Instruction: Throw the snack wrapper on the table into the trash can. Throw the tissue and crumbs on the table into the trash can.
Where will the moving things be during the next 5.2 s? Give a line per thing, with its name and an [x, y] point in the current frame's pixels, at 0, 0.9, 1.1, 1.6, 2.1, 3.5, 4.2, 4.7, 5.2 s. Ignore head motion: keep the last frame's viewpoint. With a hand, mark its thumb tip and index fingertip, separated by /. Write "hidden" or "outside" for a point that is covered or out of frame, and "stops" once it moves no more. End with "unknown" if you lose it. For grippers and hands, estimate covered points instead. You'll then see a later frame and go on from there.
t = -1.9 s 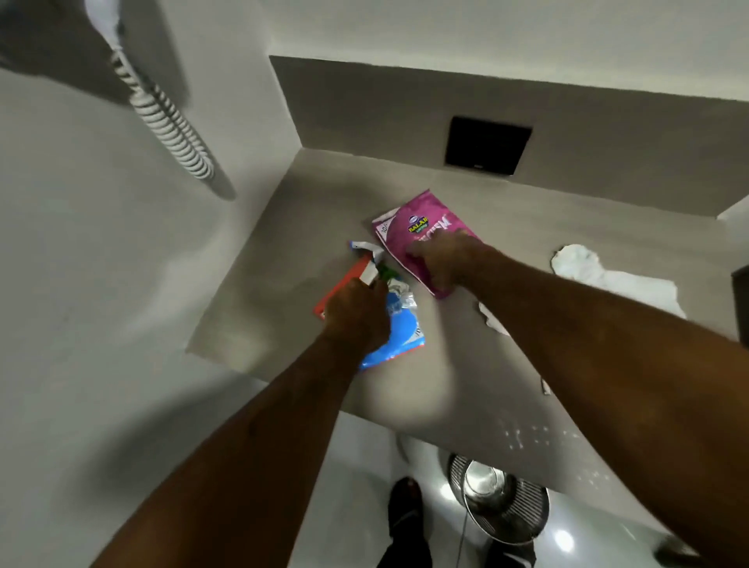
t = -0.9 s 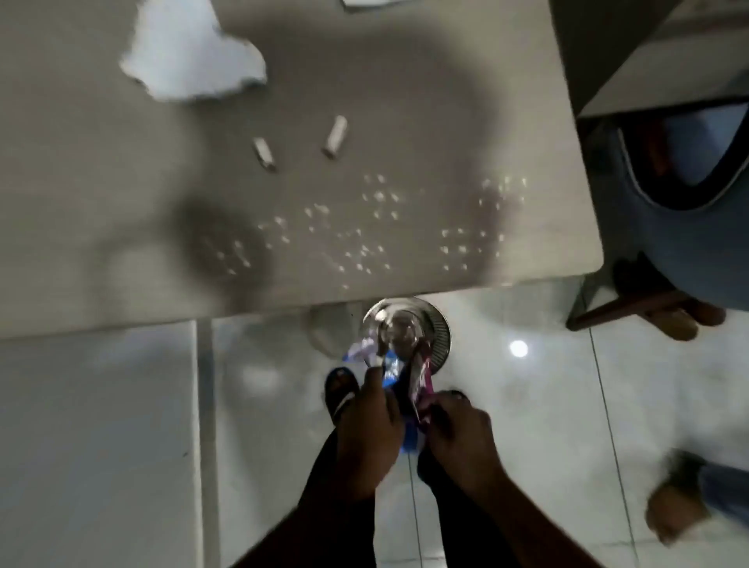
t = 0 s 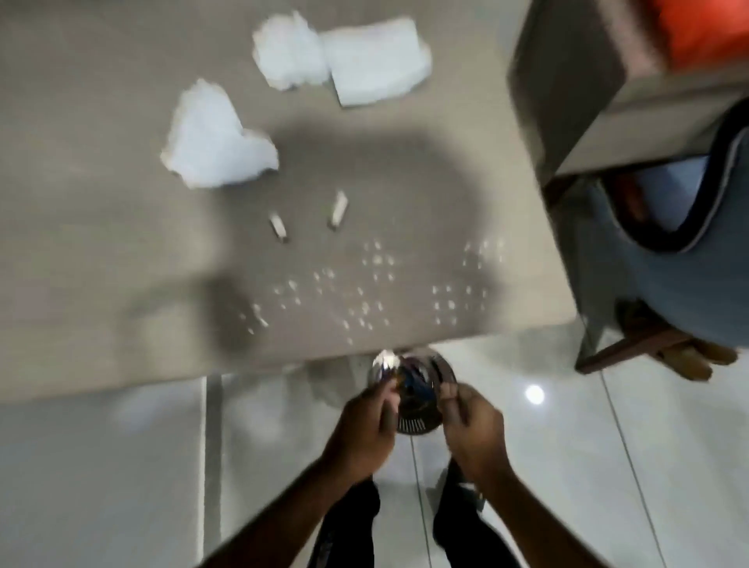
pink snack wrapper: [431, 392] hidden hidden hidden [421, 378] [421, 378] [421, 378] hidden hidden
crumpled white tissue: [214, 141] [312, 57] [334, 99] [461, 451] [403, 391] [385, 380] stops
long white tissue: [345, 56] [374, 117] [378, 122] [543, 351] [431, 399] [428, 398] [428, 398] hidden hidden
small white stub: [279, 226] [279, 226] [279, 226] [279, 226] hidden [279, 234] [416, 402] hidden hidden
small white stub: [338, 210] [338, 210] [338, 210] [338, 210] hidden [351, 214] [433, 405] hidden hidden
pink-red rag: hidden [708, 13] [708, 13] [708, 13] [708, 13] [708, 13] [708, 13] [708, 13] [655, 6]
left hand: [392, 402]/[399, 379] [276, 30]/[278, 13] [299, 83]/[310, 69] [458, 471]/[459, 423] [409, 396]/[408, 387] [252, 234]/[270, 231] [416, 405]/[413, 396] [587, 371]/[581, 331] [506, 105]/[460, 53]
right hand: [444, 393]/[435, 400] [384, 123]/[391, 126] [386, 120]/[392, 122] [545, 362]/[559, 352] [442, 414]/[437, 403] [356, 224]/[366, 213] [436, 413]/[436, 411] [559, 400]/[560, 381] outside

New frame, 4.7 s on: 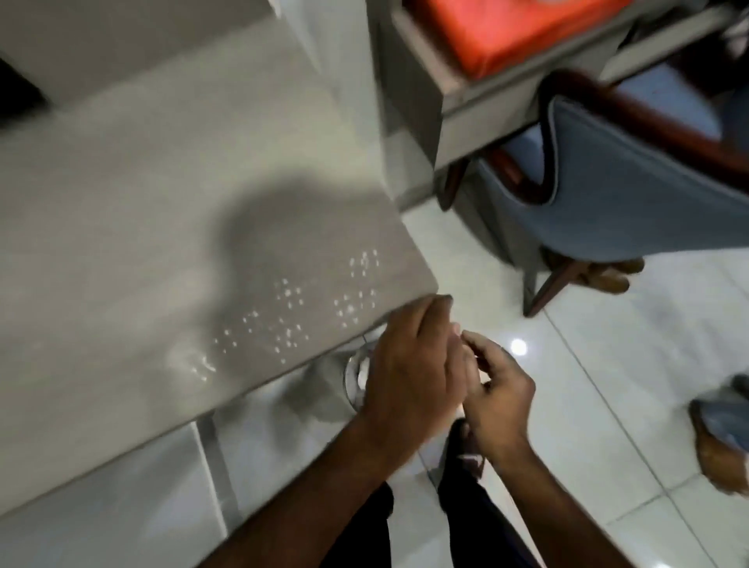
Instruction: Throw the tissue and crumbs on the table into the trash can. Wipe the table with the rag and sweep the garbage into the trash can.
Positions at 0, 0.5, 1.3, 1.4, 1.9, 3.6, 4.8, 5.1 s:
pink-red rag: [515, 14] [457, 23] outside [473, 10] [483, 405] [361, 288] [395, 428] [407, 398]
metal trash can: [360, 377] [360, 377] [360, 377] [360, 377] [360, 377] [351, 434] [343, 431] [377, 428]
left hand: [450, 325]/[445, 297] [356, 140]/[312, 105] [356, 131]/[309, 92] [356, 127]/[309, 86] [430, 398]/[428, 388] [316, 499]/[336, 524] [248, 533]/[267, 532] [332, 485]/[344, 491]
right hand: [466, 350]/[463, 336] outside outside outside [474, 376]/[473, 377] [335, 347]/[287, 313] [351, 510]/[307, 485] [401, 428]/[391, 407]

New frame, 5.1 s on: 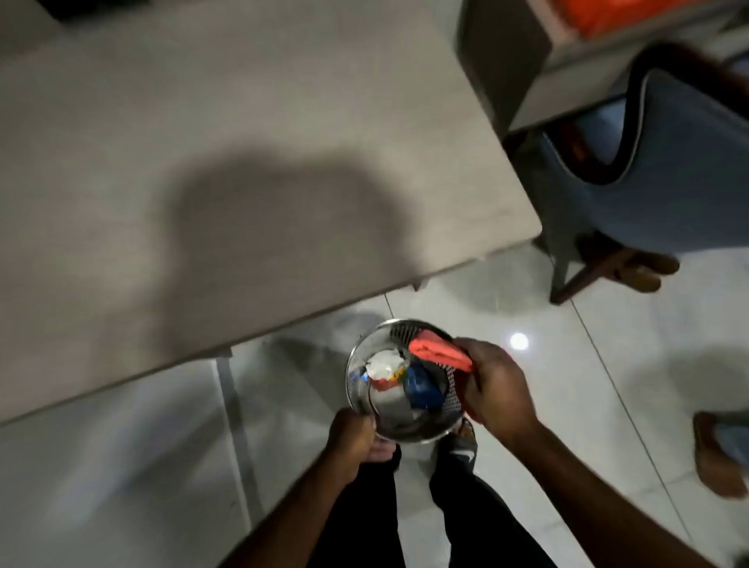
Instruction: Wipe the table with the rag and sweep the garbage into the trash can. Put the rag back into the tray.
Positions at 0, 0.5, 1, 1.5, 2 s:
pink-red rag: [442, 354] [453, 364] [462, 361] outside outside
metal trash can: [406, 381] [418, 361] [419, 350] stops
left hand: [371, 422]/[384, 428] [407, 396]/[416, 396] [460, 315]/[449, 342] outside outside
right hand: [464, 367]/[449, 349] [464, 372]/[457, 358] [467, 395]/[462, 352] [643, 258]/[717, 128] outside

